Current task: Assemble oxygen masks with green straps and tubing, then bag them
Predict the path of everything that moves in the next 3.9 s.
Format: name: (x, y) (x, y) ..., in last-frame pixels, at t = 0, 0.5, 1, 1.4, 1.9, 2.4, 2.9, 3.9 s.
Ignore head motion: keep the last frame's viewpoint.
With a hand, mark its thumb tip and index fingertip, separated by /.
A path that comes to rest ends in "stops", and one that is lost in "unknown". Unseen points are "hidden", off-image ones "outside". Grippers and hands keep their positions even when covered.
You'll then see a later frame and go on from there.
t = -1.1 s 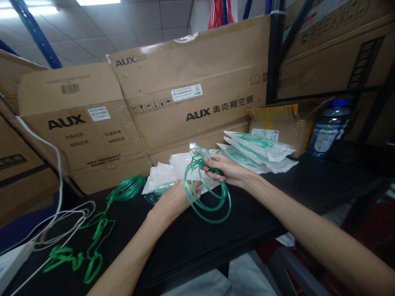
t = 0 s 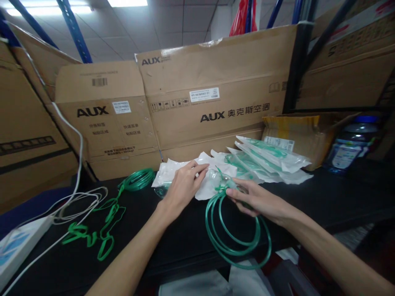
oxygen mask with coiled green tubing: (235, 220) (230, 217) (223, 219) (227, 212) (220, 211) (222, 201) (228, 213) (229, 209)
white and clear packaging pouch: (210, 174) (211, 171) (210, 170) (208, 171) (204, 158) (207, 161) (214, 172) (212, 172)
left hand: (206, 171)/(210, 167) (217, 180)/(221, 176) (215, 192)/(222, 183) (214, 188)/(221, 181) (217, 184)/(222, 179) (222, 189)/(228, 186) (223, 193)/(225, 177) (218, 186)/(223, 181)
right hand: (222, 193)/(231, 196) (224, 179)/(228, 195) (219, 187)/(225, 190) (224, 195)/(228, 179) (218, 188)/(218, 180) (222, 177)/(229, 179) (228, 187)/(224, 186) (227, 199)/(239, 211)

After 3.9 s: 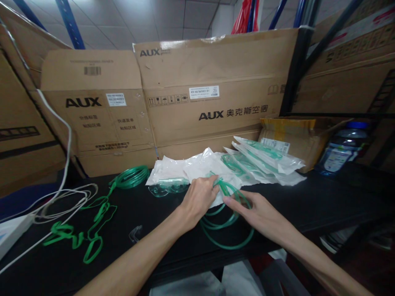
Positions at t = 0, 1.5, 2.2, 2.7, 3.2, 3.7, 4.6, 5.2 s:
oxygen mask with coiled green tubing: (226, 210) (232, 191) (227, 185) (219, 172) (225, 144) (197, 159) (267, 139) (269, 145)
white and clear packaging pouch: (210, 172) (217, 178) (218, 178) (220, 169) (225, 143) (196, 162) (265, 138) (268, 145)
left hand: (215, 186)/(220, 180) (231, 190)/(236, 182) (232, 190)/(236, 183) (240, 204)/(247, 192) (212, 169)/(213, 179) (209, 168)/(205, 159) (226, 181)/(234, 192) (240, 175)/(239, 185)
right hand: (225, 199)/(236, 211) (233, 196)/(230, 197) (237, 196)/(231, 196) (222, 187)/(220, 189) (236, 162)/(235, 160) (241, 175)/(236, 176) (286, 140)/(274, 140) (278, 155)/(294, 161)

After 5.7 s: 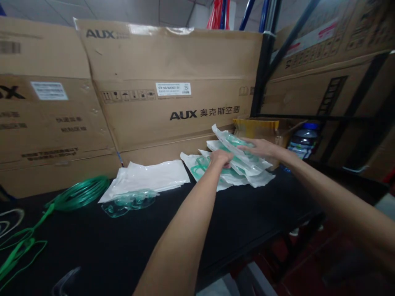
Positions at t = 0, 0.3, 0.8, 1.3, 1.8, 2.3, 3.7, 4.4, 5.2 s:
oxygen mask with coiled green tubing: (239, 150) (244, 158) (242, 154) hidden hidden hidden hidden hidden hidden
clear green oxygen mask: (133, 202) (133, 202) (133, 202) (133, 202) (133, 202) (133, 204) (125, 251) (125, 255) (127, 251)
left hand: (235, 158)/(229, 158) (227, 152)/(221, 150) (200, 155)/(193, 154) unknown
right hand: (239, 148)/(239, 141) (240, 155)/(239, 153) (246, 147)/(248, 146) (208, 168)/(205, 170) (179, 188)/(176, 187) (144, 200)/(144, 195) (121, 261)/(119, 247) (120, 270)/(115, 255) (119, 264)/(121, 250)

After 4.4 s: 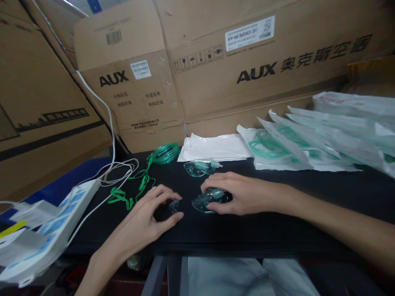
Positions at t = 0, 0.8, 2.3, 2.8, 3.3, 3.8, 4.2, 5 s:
clear green oxygen mask: (210, 201) (215, 197) (232, 200) (237, 198) (233, 187) (225, 194) (219, 190) (243, 209)
small metal nose clip: (175, 206) (180, 204) (211, 198) (209, 201) (205, 190) (208, 189) (202, 188) (224, 203)
left hand: (181, 213)/(181, 202) (190, 207)/(192, 193) (211, 209)/(211, 193) (209, 207)/(207, 198) (208, 200)/(205, 197) (211, 195)/(208, 200) (208, 191)/(202, 198) (223, 208)/(219, 211)
right hand: (210, 210)/(202, 198) (210, 205)/(206, 196) (224, 218)/(215, 203) (226, 220)/(216, 201) (221, 215)/(213, 194) (220, 219)/(208, 193) (276, 197)/(264, 191) (233, 202)/(225, 195)

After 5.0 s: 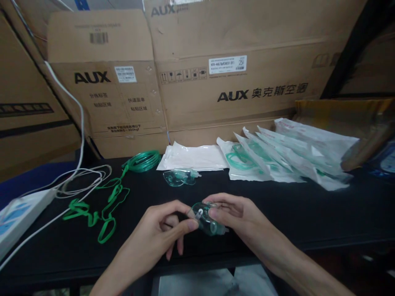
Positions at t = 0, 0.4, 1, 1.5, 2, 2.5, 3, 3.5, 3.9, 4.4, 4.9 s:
clear green oxygen mask: (209, 220) (211, 228) (204, 231) (204, 235) (204, 236) (211, 236) (213, 233) (204, 222) (203, 226) (206, 226) (205, 245)
small metal nose clip: (199, 214) (201, 220) (196, 219) (200, 224) (198, 226) (203, 230) (204, 228) (193, 221) (195, 222) (200, 226) (204, 239)
left hand: (198, 218)/(195, 222) (202, 222)/(201, 231) (195, 220)/(191, 234) (198, 225)/(193, 241) (198, 230)/(190, 243) (201, 239)/(198, 247) (200, 238)/(201, 246) (195, 230)/(195, 234) (197, 227)/(199, 228) (192, 228)/(200, 235) (191, 230)/(197, 228)
right hand: (206, 213)/(201, 205) (211, 233)/(207, 220) (199, 224)/(198, 233) (203, 229)/(201, 238) (198, 227)/(198, 233) (203, 229)/(203, 236) (203, 224)/(206, 228) (195, 249)/(192, 215) (197, 244)/(192, 214) (199, 244)/(193, 217) (206, 269)/(189, 230)

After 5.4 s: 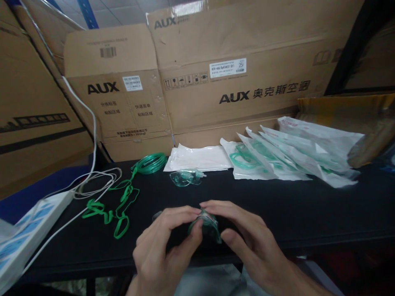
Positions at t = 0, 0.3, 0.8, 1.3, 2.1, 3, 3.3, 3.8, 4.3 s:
clear green oxygen mask: (207, 226) (209, 224) (213, 225) (211, 232) (209, 229) (217, 207) (216, 209) stops
small metal nose clip: (207, 217) (208, 219) (213, 222) (211, 231) (209, 224) hidden hidden hidden hidden
small metal nose clip: (157, 216) (157, 216) (157, 216) (157, 216) (157, 216) (162, 226) (166, 217) (160, 220) (160, 217)
left hand: (194, 222)/(197, 222) (198, 223)/(201, 223) (205, 228)/(209, 233) (203, 230)/(204, 229) (199, 225)/(204, 228) (168, 236)/(165, 226) (162, 226)/(167, 235) (163, 228)/(167, 213) (164, 223)/(167, 211)
right hand: (215, 235)/(205, 214) (219, 239)/(210, 219) (224, 231)/(209, 222) (221, 241)/(213, 224) (216, 252)/(206, 218) (213, 221)/(207, 203) (214, 223)/(207, 203) stops

